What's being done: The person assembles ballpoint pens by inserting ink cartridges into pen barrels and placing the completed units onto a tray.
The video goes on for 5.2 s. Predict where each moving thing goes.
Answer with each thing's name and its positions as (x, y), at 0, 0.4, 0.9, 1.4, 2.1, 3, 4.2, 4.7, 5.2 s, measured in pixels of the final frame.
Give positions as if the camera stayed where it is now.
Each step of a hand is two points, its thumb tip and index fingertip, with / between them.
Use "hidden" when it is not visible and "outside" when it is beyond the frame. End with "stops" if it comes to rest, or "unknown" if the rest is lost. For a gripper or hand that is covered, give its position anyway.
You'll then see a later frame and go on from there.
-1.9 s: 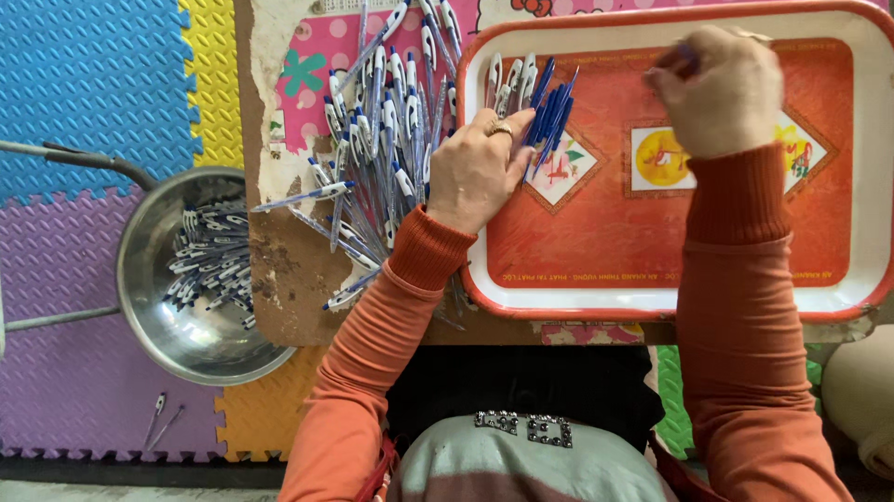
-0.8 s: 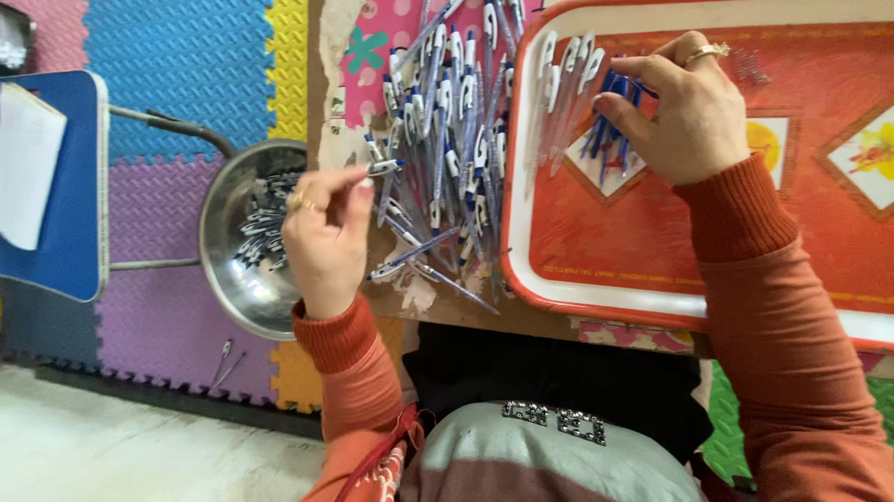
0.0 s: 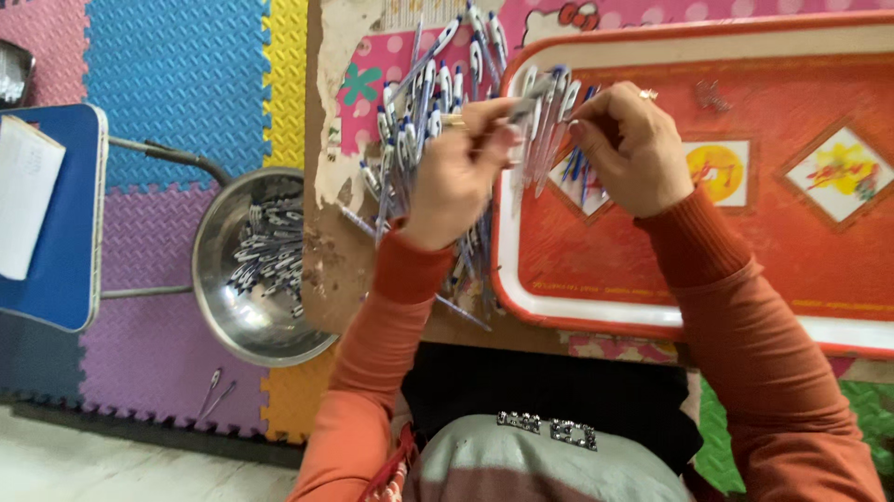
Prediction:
clear pen with white clip: (514, 114) (554, 115) (555, 123) (559, 131) (562, 130) (565, 134) (564, 126) (525, 116) (503, 94)
thin blue ink refill: hidden hidden hidden hidden hidden hidden hidden (586, 118) (620, 106)
blue pen plunger: hidden hidden hidden hidden hidden hidden (613, 140) (659, 108) (706, 75)
thin blue ink refill: hidden hidden hidden hidden hidden (644, 92) (634, 123) (645, 110) hidden
left hand: (503, 131)/(516, 105) (546, 134)/(555, 104) (553, 141)/(558, 108) (557, 145)/(563, 114) (560, 146)/(566, 113) (555, 145)/(575, 124) (576, 118)/(575, 110) (520, 119)/(533, 103) (511, 121)/(518, 90)
right hand: (582, 126)/(585, 123) (583, 121)/(581, 106) (573, 128)/(571, 117) (574, 127)/(572, 126) (581, 128)/(576, 128) (613, 86)/(609, 102) (618, 92)/(591, 119) (601, 108)/(594, 107) (667, 85)/(659, 71)

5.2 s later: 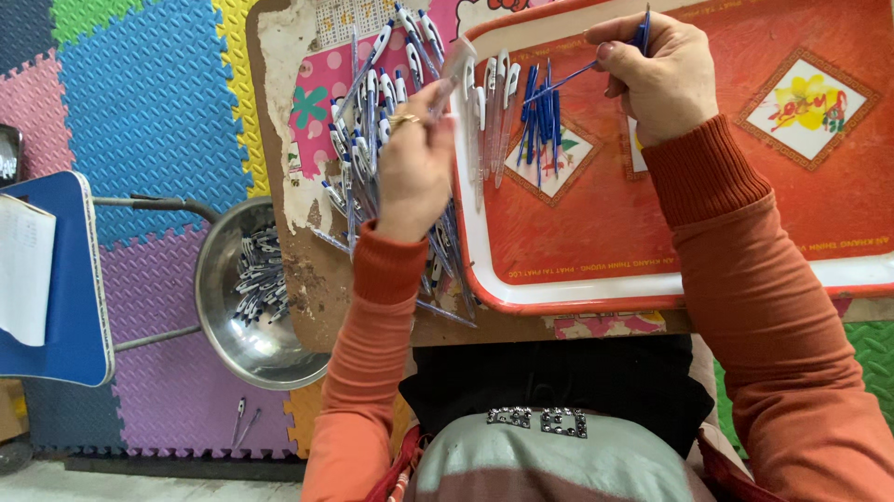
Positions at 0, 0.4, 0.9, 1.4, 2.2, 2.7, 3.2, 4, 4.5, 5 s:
clear pen with white clip: (441, 92) (518, 107) (479, 80) (473, 98) (470, 111) (470, 111) (470, 111) hidden hidden hidden
clear pen with white clip: hidden hidden hidden hidden hidden hidden (390, 157) (504, 114) stops
thin blue ink refill: (562, 82) (592, 61) (663, 89) (549, 125) hidden hidden hidden hidden hidden hidden
blue pen plunger: (643, 33) (664, 22) (697, 20) (569, 84) (553, 115) (584, 145) stops
left hand: (451, 119)/(452, 86) (525, 120)/(516, 139) (481, 110)/(481, 76) (474, 117)/(465, 87) (444, 105)/(450, 90) (383, 161)/(376, 157) (383, 168)/(373, 135) (501, 128)/(506, 89) (511, 131)/(507, 91) (509, 129)/(504, 91)
right hand: (604, 51)/(592, 39) (617, 25)/(617, 17) (670, 28)/(662, 15) (541, 103)/(541, 67) (549, 119)/(546, 112) (656, 39)/(675, 26) (592, 63)/(598, 68) (528, 111)/(521, 108) stops

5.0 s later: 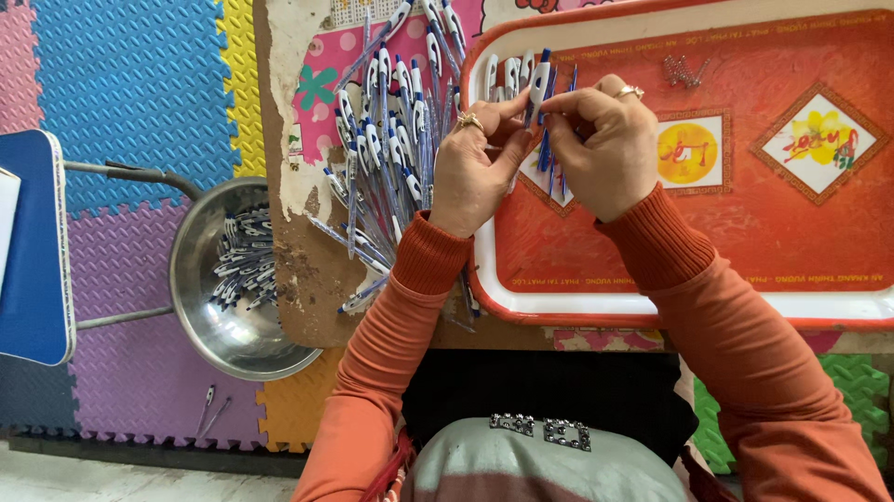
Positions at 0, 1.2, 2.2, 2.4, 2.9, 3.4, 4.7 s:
clear pen with white clip: (532, 114) (522, 118) (531, 129) (518, 124) (524, 132) (500, 124) (474, 116)
blue pen plunger: hidden hidden (604, 61) (650, 31) (595, 80) (581, 88) (561, 96)
thin blue ink refill: hidden hidden hidden hidden (629, 87) (616, 100) (599, 110)
left hand: (530, 134)/(530, 94) (525, 133)/(516, 96) (529, 142)/(541, 113) (518, 140)/(528, 91) (519, 139)/(532, 111) (488, 121)/(474, 84) (468, 109)/(448, 84)
right hand: (553, 114)/(543, 109) (539, 116)/(535, 104) (593, 66)/(590, 85) (627, 54)/(628, 57) (576, 85)/(572, 90) (568, 96)/(558, 103) (543, 131)/(530, 134)

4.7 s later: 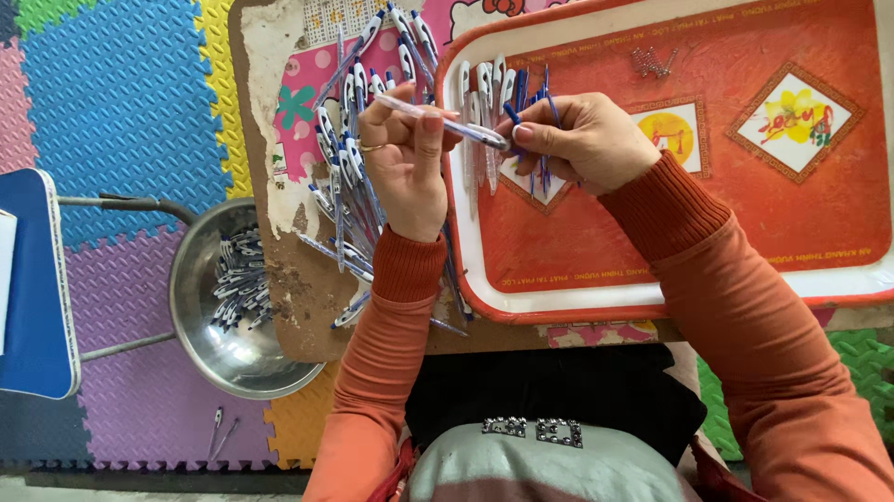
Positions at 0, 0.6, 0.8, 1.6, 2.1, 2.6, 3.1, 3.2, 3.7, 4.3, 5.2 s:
clear pen with white clip: (444, 123) (408, 110) (403, 101) (512, 122) (515, 121) (514, 121) (514, 120) (515, 118) (472, 98) (491, 105) (486, 108)
thin blue ink refill: (514, 149) (515, 115) (537, 102) (547, 124) (555, 134) (555, 104) (544, 131) hidden hidden hidden hidden
blue pen plunger: (521, 98) (558, 106) (572, 94) (579, 109) (587, 117) (586, 108) (544, 263) (544, 263) (544, 263) (508, 287) hidden
thin blue ink refill: (553, 109) (600, 88) (617, 77) (620, 86) (627, 96) (631, 85) (570, 93) stops
left hand: (434, 117)/(414, 95) (387, 112)/(369, 93) (388, 110)/(373, 103) (503, 132)/(505, 120) (520, 143)/(519, 131) (499, 134)/(496, 132) (521, 147)/(514, 134) (519, 150)/(512, 125) (460, 132)/(471, 103) (501, 142)/(477, 99) (509, 143)/(498, 108)
right hand: (515, 132)/(504, 135) (566, 118)/(562, 121) (582, 107)/(577, 107) (595, 119)/(583, 120) (606, 127)/(589, 124) (596, 119)/(594, 114) (558, 120)/(560, 117) (618, 71)/(615, 68) (555, 194)/(554, 182) (514, 292)/(532, 279) (581, 103)/(590, 103)

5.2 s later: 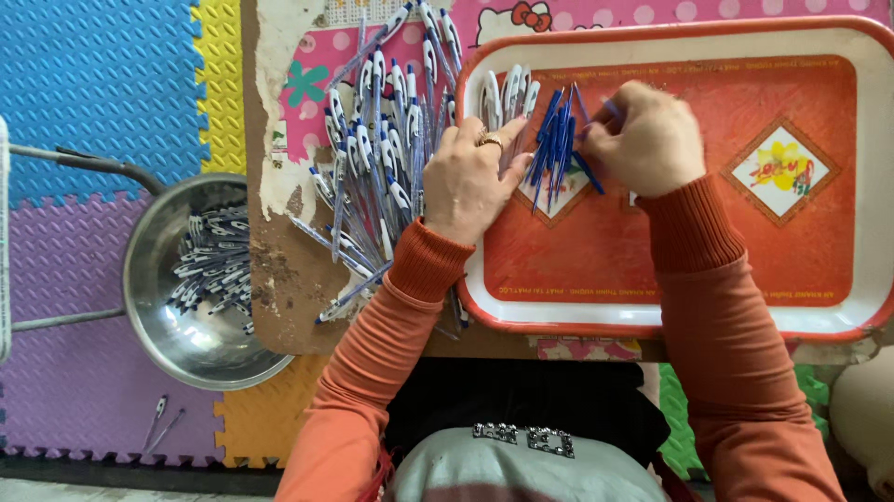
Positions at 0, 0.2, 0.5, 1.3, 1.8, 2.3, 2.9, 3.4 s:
clear pen with white clip: hidden hidden hidden (404, 120) (513, 118) (523, 140) (526, 143) (535, 134)
left hand: (527, 155)/(520, 119) (509, 132)/(510, 111) (418, 109)/(428, 95) (421, 150)/(408, 125) (497, 123)/(509, 90) (517, 130)/(532, 107) (519, 133)/(533, 112) (527, 138)/(534, 110)
right hand: (598, 127)/(606, 128) (596, 129)/(603, 133) (596, 133)/(595, 133) (574, 140)/(583, 130) (575, 106)/(568, 104) (560, 124)/(561, 110) (550, 137)/(551, 124) (552, 136)/(551, 123)

